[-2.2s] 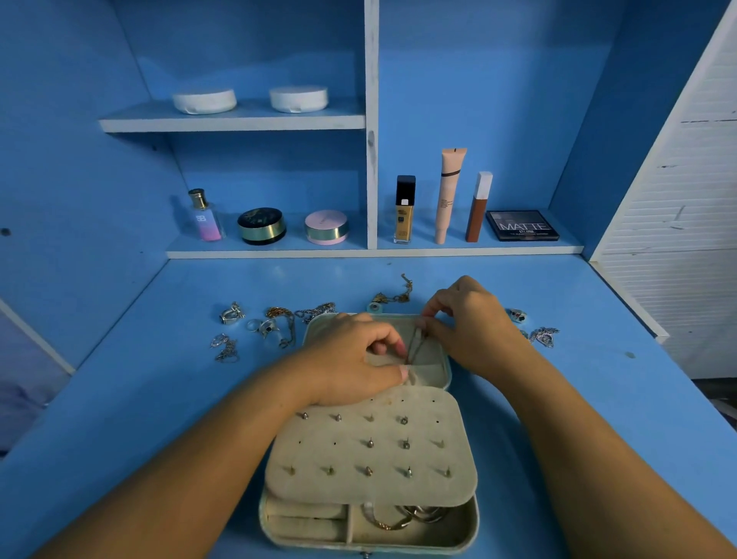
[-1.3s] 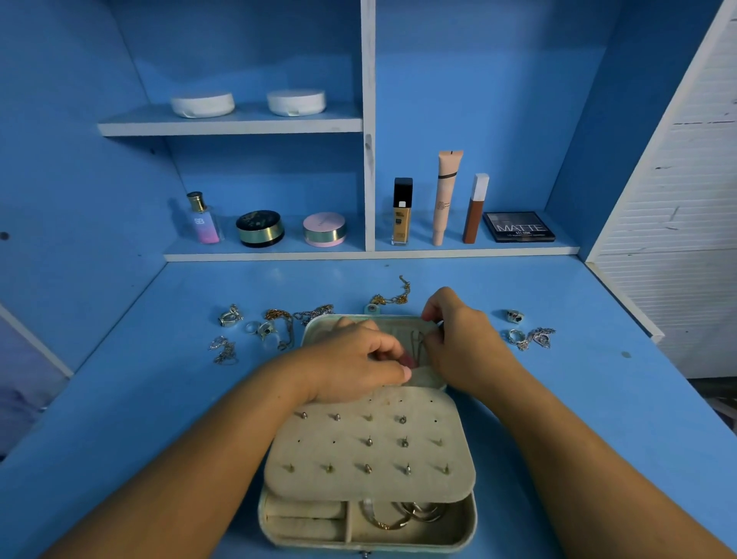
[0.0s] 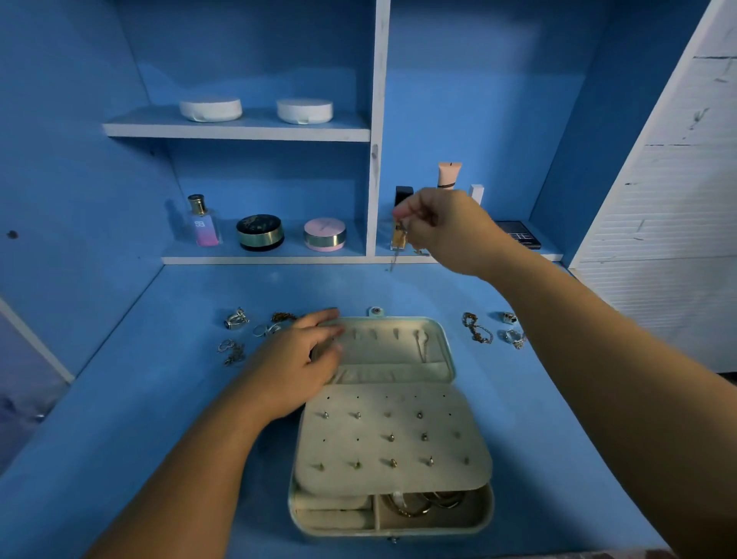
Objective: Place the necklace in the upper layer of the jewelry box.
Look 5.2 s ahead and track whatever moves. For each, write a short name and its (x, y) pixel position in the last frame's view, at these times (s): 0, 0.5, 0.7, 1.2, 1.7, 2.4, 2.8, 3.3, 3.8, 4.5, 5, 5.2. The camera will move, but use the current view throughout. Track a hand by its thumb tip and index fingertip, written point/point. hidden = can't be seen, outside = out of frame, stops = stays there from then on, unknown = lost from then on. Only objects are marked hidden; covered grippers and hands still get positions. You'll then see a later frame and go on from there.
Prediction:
gold pendant necklace: (397, 246) (420, 293) (399, 319) (404, 295) (399, 281) (389, 298) (394, 288) (384, 301) (398, 327) (394, 338) (397, 340) (399, 343)
left hand: (340, 343)/(348, 320) (409, 294)/(417, 286) (407, 304)/(410, 304) (391, 322)/(394, 315) (373, 294)/(386, 299) (347, 259)/(353, 256) (374, 316)/(378, 309) (390, 307)/(395, 309) (403, 359)/(398, 332) (410, 366)/(402, 339) (413, 366)/(396, 359) (410, 368)/(395, 366)
right hand: (411, 216)/(396, 217) (396, 255)/(385, 249) (400, 273)/(389, 266) (408, 254)/(401, 250) (440, 257)/(420, 256) (387, 302)/(389, 311) (400, 264)/(399, 273) (390, 264)/(395, 273) (394, 287)/(396, 296) (390, 301)/(393, 308) (397, 306)/(398, 312) (398, 314)/(401, 316)

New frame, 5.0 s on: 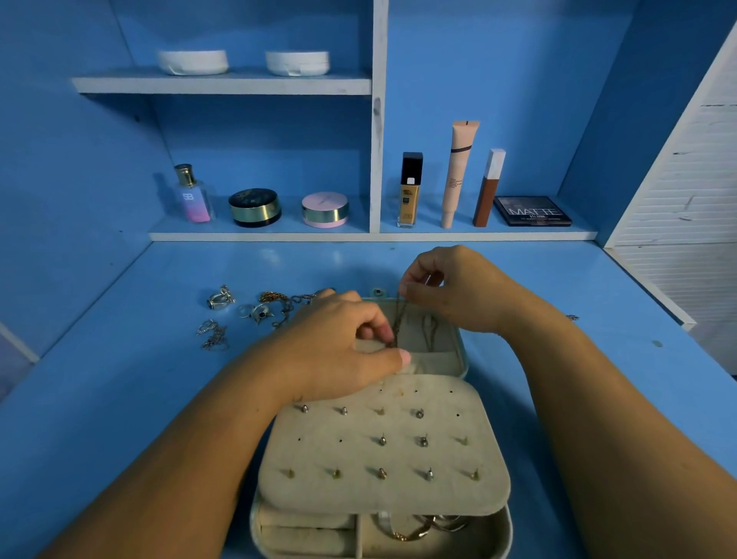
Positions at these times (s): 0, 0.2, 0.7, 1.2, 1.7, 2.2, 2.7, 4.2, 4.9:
mint green jewelry box: (383, 436) (383, 436) (383, 436) (383, 436) (383, 436) (381, 425) (374, 422) (392, 433) (392, 433)
silver pendant necklace: hidden hidden hidden hidden hidden hidden (567, 322) (383, 232) (349, 272)
left hand: (415, 353)/(396, 344) (412, 356)/(394, 353) (412, 354)/(398, 343) (407, 350)/(411, 313) (406, 349)/(404, 346) (352, 287)/(348, 251) (353, 301)/(352, 278) (416, 298)/(428, 276) (351, 237)/(365, 239)
right hand: (399, 284)/(400, 291) (401, 294)/(405, 296) (399, 300)/(406, 300) (401, 301)/(409, 295) (408, 298)/(402, 298) (410, 268)/(406, 266) (576, 315)/(563, 309) (370, 143)/(362, 126) (369, 292)/(359, 278)

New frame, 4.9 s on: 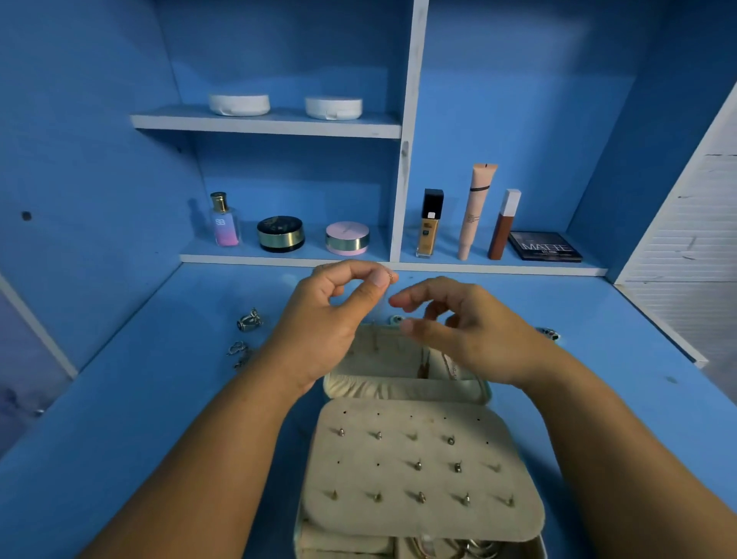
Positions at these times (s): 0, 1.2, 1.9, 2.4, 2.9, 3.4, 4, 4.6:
silver pendant necklace: (386, 302) (394, 339) (396, 342) (405, 348) (407, 361) stops
left hand: (390, 270)/(401, 271) (400, 352)/(400, 341) (387, 359)/(398, 342) (386, 365)/(395, 363) (397, 374)/(398, 381) (390, 372)/(408, 363) (394, 370)/(402, 347) (395, 369)/(394, 376)
right hand: (400, 321)/(391, 307) (401, 302)/(395, 294) (399, 315)/(388, 307) (407, 305)/(405, 289) (399, 312)/(396, 298) (394, 325)/(395, 308) (412, 334)/(399, 331) (422, 326)/(403, 329)

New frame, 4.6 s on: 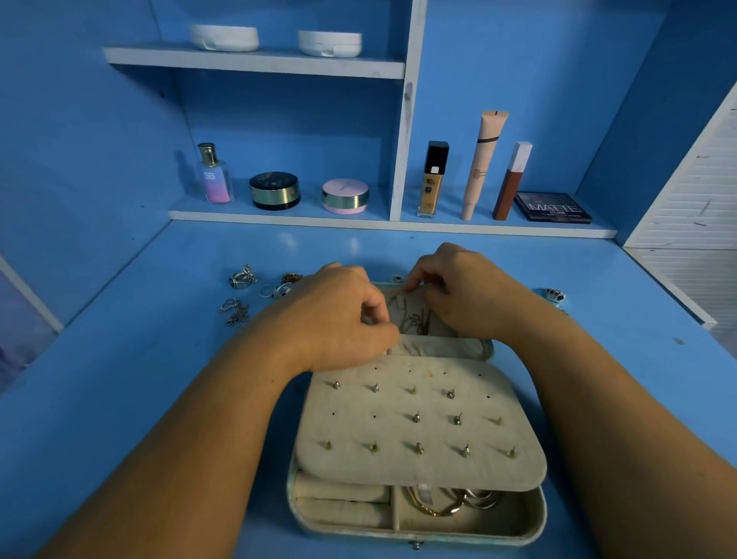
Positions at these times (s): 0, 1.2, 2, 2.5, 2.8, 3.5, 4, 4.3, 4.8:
dark beaded chain necklace: hidden (523, 293) (522, 310) (404, 272) (364, 297) (378, 306) stops
left hand: (394, 325)/(393, 332) (307, 336)/(295, 293) (315, 361)/(304, 310) (301, 336)/(301, 304) (351, 318)/(353, 302) (357, 334)/(379, 318) (355, 336)/(369, 332) (356, 336)/(380, 327) (367, 333)/(370, 347)
right hand: (422, 284)/(403, 287) (398, 307)/(403, 319) (516, 279)/(521, 290) (411, 214)/(408, 218) (372, 261)/(362, 258) (381, 281)/(373, 276) (371, 288)/(373, 284) (374, 288)/(367, 285) (399, 279)/(387, 288)

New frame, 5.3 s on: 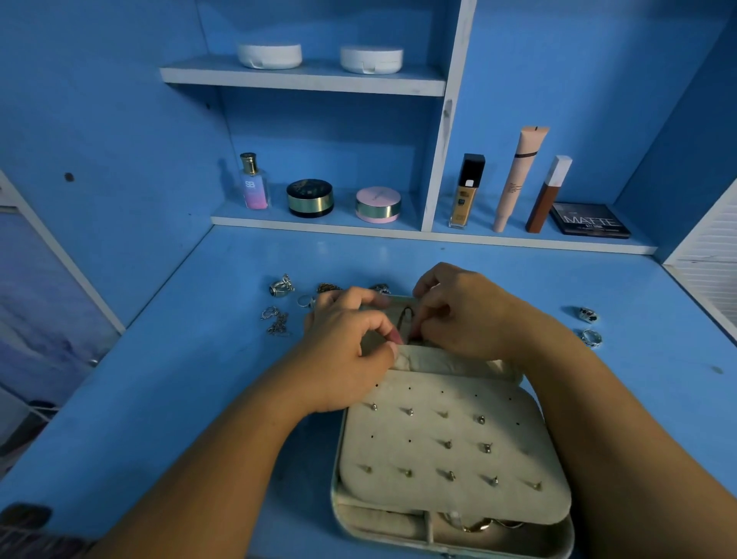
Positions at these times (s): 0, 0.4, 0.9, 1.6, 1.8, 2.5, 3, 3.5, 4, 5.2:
gold link chain necklace: (327, 288) (327, 288) (327, 288) (327, 288) (327, 288) (330, 280) (362, 266) (392, 302) (380, 317) (387, 324)
left hand: (396, 343)/(401, 348) (393, 343)/(401, 335) (394, 342)/(398, 340) (310, 359)/(296, 307) (312, 357)/(294, 307) (308, 356)/(297, 311) (370, 285)/(371, 271) (392, 324)/(384, 322) (363, 334)/(387, 310) (379, 333)/(387, 319)
right hand: (420, 319)/(410, 329) (418, 320)/(414, 324) (412, 329)/(415, 332) (374, 293)/(369, 294) (357, 282)/(362, 281) (333, 240)/(335, 249) (359, 238)/(346, 233) (399, 277)/(385, 264) (387, 297)/(379, 285) (402, 306)/(392, 307)

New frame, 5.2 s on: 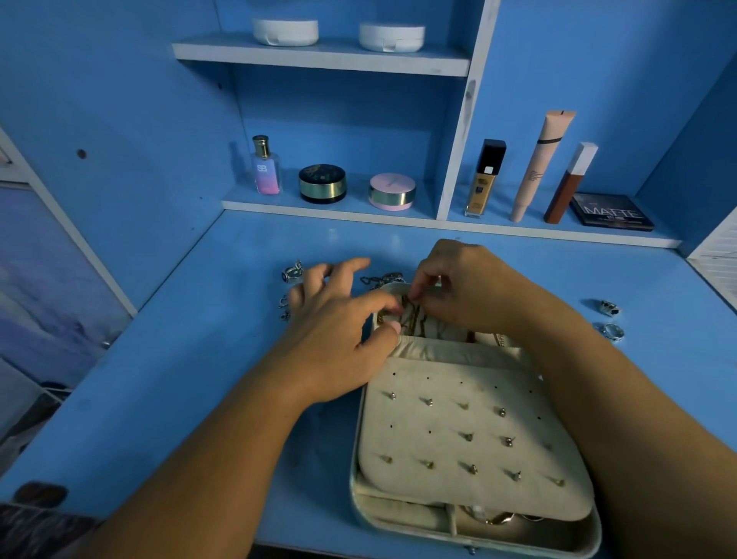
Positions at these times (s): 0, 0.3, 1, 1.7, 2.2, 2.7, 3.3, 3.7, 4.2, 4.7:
gold link chain necklace: (404, 312) (393, 312) (398, 314) (398, 324) (396, 322) (390, 325) (387, 326) (385, 330) (384, 326) (389, 321)
left hand: (397, 321)/(403, 308) (397, 324)/(404, 300) (401, 325)/(387, 316) (413, 335)/(388, 325) (410, 341)/(390, 300) (352, 356)/(345, 302) stops
right hand: (418, 295)/(408, 295) (416, 297)/(399, 293) (421, 295)/(403, 295) (427, 306)/(407, 316) (402, 336)/(403, 343) (399, 335)/(390, 330) (399, 323)/(399, 326) (389, 340)/(383, 331) (384, 331)/(390, 323) (381, 340)/(407, 344)

